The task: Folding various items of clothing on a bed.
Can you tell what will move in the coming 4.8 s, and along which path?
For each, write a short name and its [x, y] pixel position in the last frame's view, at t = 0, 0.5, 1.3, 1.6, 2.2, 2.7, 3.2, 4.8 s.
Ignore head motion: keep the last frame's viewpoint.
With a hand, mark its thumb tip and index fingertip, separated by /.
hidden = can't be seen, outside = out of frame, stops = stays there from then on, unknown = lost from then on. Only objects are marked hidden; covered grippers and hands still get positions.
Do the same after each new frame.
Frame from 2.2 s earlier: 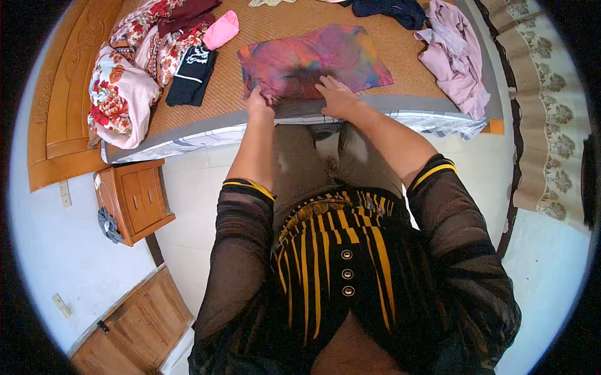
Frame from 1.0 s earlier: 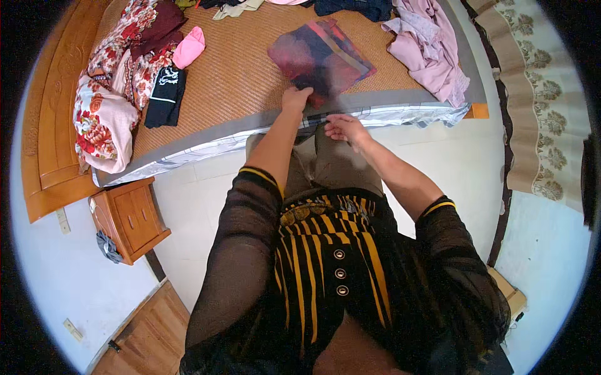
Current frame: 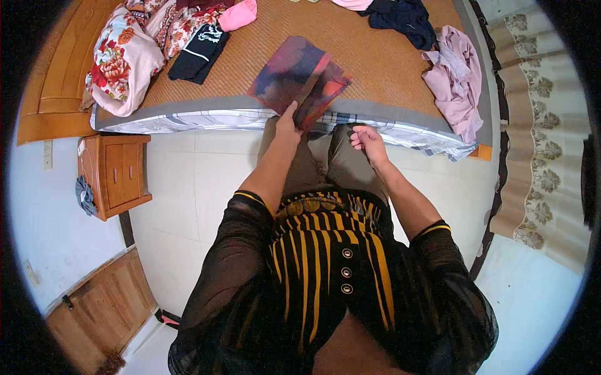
multicolored patterned garment: [300, 80] [229, 51] [196, 53] [200, 57] stops
lilac floral trousers: [456, 82] [456, 82] [456, 82] [456, 82] [458, 81] [402, 89] [356, 142] [383, 95]
left hand: [293, 102]/[294, 103] [211, 37]/[218, 35] [194, 81]/[191, 83] [213, 100]/[207, 94] [251, 151]/[256, 151] [259, 135]/[253, 136] [284, 94]/[294, 93] unknown
right hand: [361, 131]/[354, 130] [357, 136]/[352, 136] [349, 138]/[346, 136] [344, 138]/[342, 136] [463, 126]/[471, 126] [355, 124]/[351, 129] [414, 130]/[398, 122] [443, 97]/[420, 89]

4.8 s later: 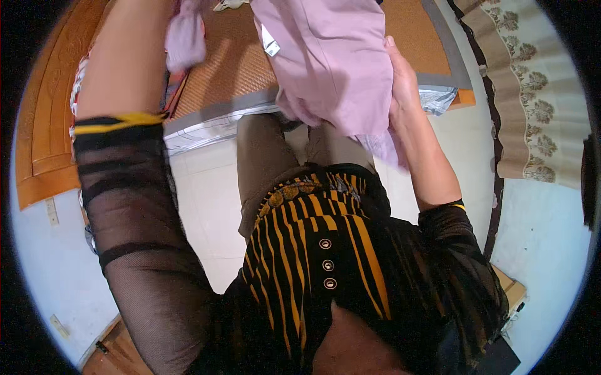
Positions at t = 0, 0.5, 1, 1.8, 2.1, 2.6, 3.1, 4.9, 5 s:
lilac floral trousers: [329, 61] [311, 68] [297, 67] [311, 75] [312, 79] [311, 78] [303, 73] [295, 73] [300, 71]
right hand: [386, 41]/[362, 42] [363, 65]/[351, 64] [345, 86]/[343, 75] [370, 65]/[347, 60] [392, 58]/[374, 53] [420, 61]/[404, 54] [333, 75]/[319, 75] [322, 116]/[317, 112] [314, 105]/[310, 102]

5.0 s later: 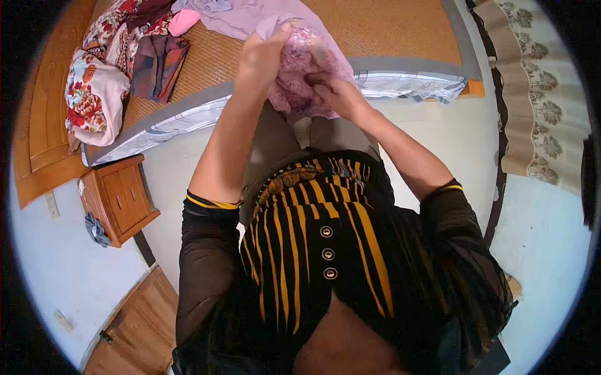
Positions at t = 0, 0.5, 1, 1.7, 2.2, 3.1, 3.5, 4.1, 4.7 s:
lilac floral trousers: [302, 54] [309, 69] [358, 41] [340, 61] [348, 93] [353, 77] [345, 83] [358, 103] [354, 104]
left hand: [285, 21]/[294, 22] [404, 104]/[409, 95] [418, 136]/[425, 132] [417, 161]/[431, 156] [289, 58]/[305, 64] outside [312, 102]/[305, 88] [412, 221]/[422, 221] [342, 92]/[340, 80]
right hand: [317, 90]/[312, 86] [336, 78]/[330, 61] [401, 101]/[394, 82] [430, 256]/[432, 234] [332, 67]/[340, 57] [330, 81]/[333, 72] [335, 79]/[337, 70] [330, 72]/[329, 60] [334, 54]/[330, 41]

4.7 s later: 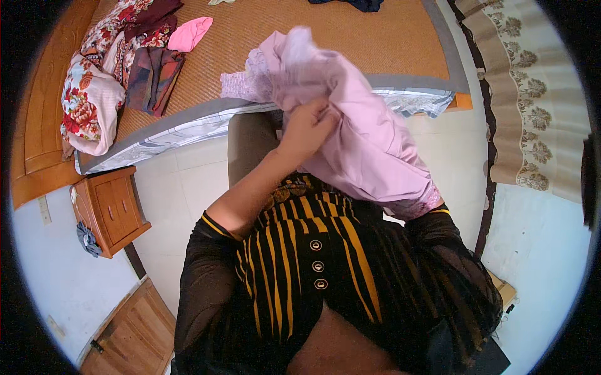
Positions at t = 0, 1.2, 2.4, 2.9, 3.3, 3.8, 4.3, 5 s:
lilac floral trousers: [343, 122] [319, 89] [329, 81] [337, 79] [340, 84] [307, 80] [303, 81] [308, 83]
left hand: [332, 110]/[330, 99] [320, 105]/[314, 83] [349, 130]/[351, 117] [284, 13]/[312, 10] [332, 82]/[329, 67] outside outside [331, 108]/[325, 95]
right hand: [324, 73]/[321, 60] [369, 61]/[347, 62] [436, 41]/[416, 32] [441, 47]/[411, 34] [435, 48]/[400, 36] [447, 59]/[443, 55] [347, 62]/[348, 53] [358, 16]/[339, 10]

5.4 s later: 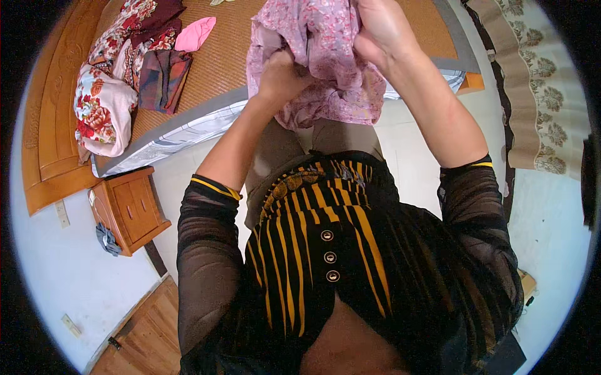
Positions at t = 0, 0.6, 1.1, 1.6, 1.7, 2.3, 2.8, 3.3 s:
lilac floral trousers: [317, 61] [292, 68] [296, 29] outside [343, 9] [386, 35] [350, 41] [317, 37]
left hand: [319, 77]/[308, 57] outside unknown
right hand: outside [364, 44]/[368, 37] outside unknown

